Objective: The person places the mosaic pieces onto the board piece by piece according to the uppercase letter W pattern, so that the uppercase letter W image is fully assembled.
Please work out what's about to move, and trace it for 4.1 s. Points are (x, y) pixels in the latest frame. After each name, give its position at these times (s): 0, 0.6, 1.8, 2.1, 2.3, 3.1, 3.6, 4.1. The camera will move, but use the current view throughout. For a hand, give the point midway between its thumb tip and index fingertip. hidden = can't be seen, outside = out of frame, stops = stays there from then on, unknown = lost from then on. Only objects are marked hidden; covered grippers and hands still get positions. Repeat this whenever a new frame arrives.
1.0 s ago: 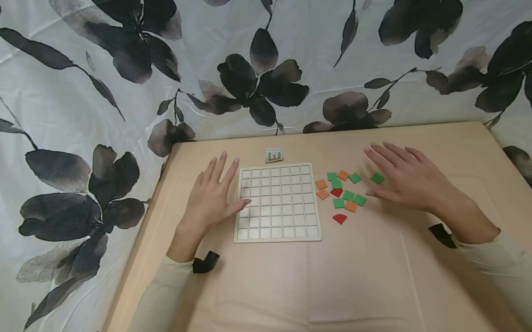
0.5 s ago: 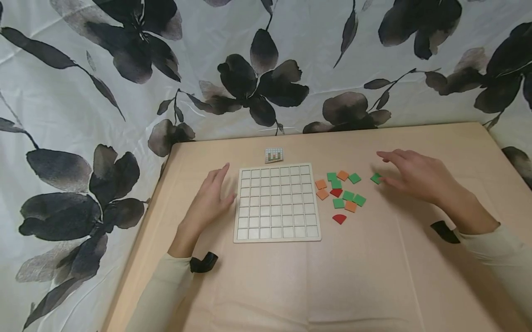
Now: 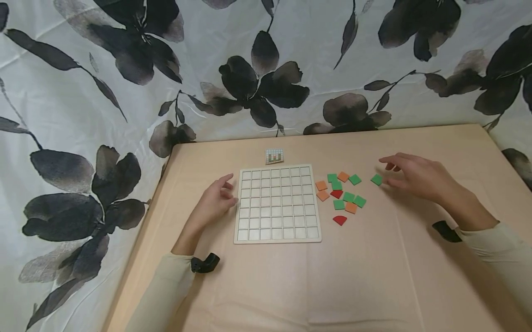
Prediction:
right hand: (384, 173) (380, 178) stops

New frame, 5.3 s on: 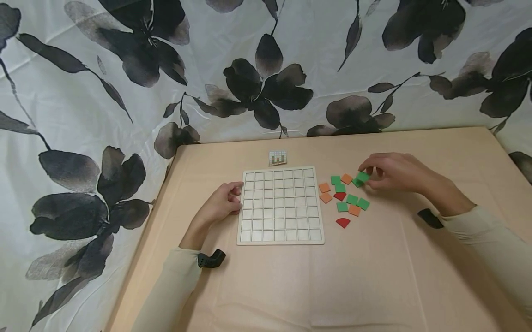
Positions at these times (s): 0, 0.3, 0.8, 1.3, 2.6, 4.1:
green square tile: (363, 177) (358, 178) (349, 178) (338, 179) (315, 187) (301, 190)
right hand: (365, 178) (360, 179) (349, 180) (339, 182) (312, 189) (299, 192)

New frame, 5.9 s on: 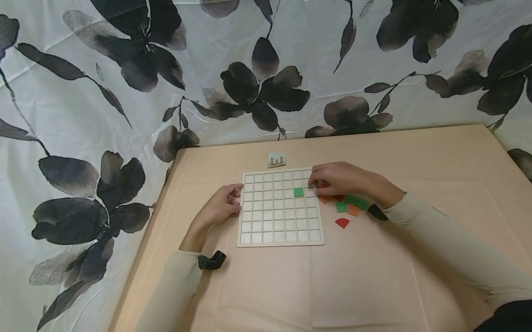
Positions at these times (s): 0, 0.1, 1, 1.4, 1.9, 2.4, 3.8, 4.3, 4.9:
right hand: (312, 192) (315, 192) (324, 189) (324, 189) (325, 191) (325, 189) (327, 188) (325, 187) (319, 189)

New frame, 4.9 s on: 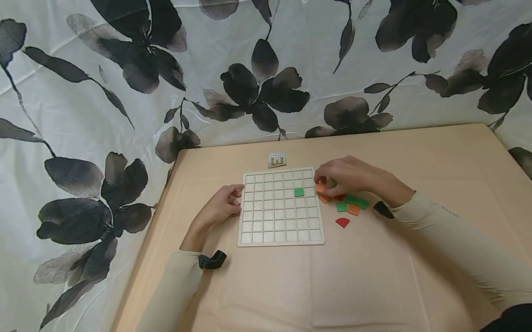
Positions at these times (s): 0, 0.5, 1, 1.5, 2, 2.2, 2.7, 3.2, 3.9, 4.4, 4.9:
orange square tile: (320, 188) (313, 192) (307, 195) (302, 198) (301, 199) (300, 200) stops
right hand: (319, 190) (312, 194) (305, 197) (301, 200) (301, 200) (301, 200) (302, 201) (308, 201) (328, 204) (338, 207) (340, 210)

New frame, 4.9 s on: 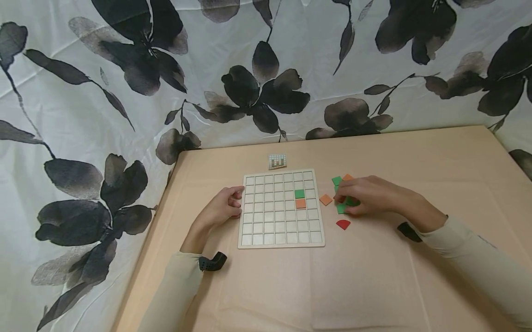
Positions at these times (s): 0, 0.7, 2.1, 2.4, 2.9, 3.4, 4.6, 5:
green square tile: (342, 209) (341, 209) (341, 206) (342, 205) (340, 203) (334, 201) (314, 207) (310, 209)
right hand: (341, 210) (343, 212) (343, 210) (343, 209) (341, 207) (335, 204) (314, 208) (309, 210)

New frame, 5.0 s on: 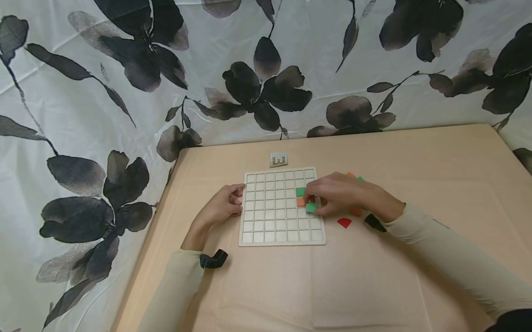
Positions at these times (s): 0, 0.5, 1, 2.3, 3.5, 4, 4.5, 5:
right hand: (311, 208) (305, 210) (303, 212) (322, 210) (343, 222) (343, 227) (342, 218) (344, 219)

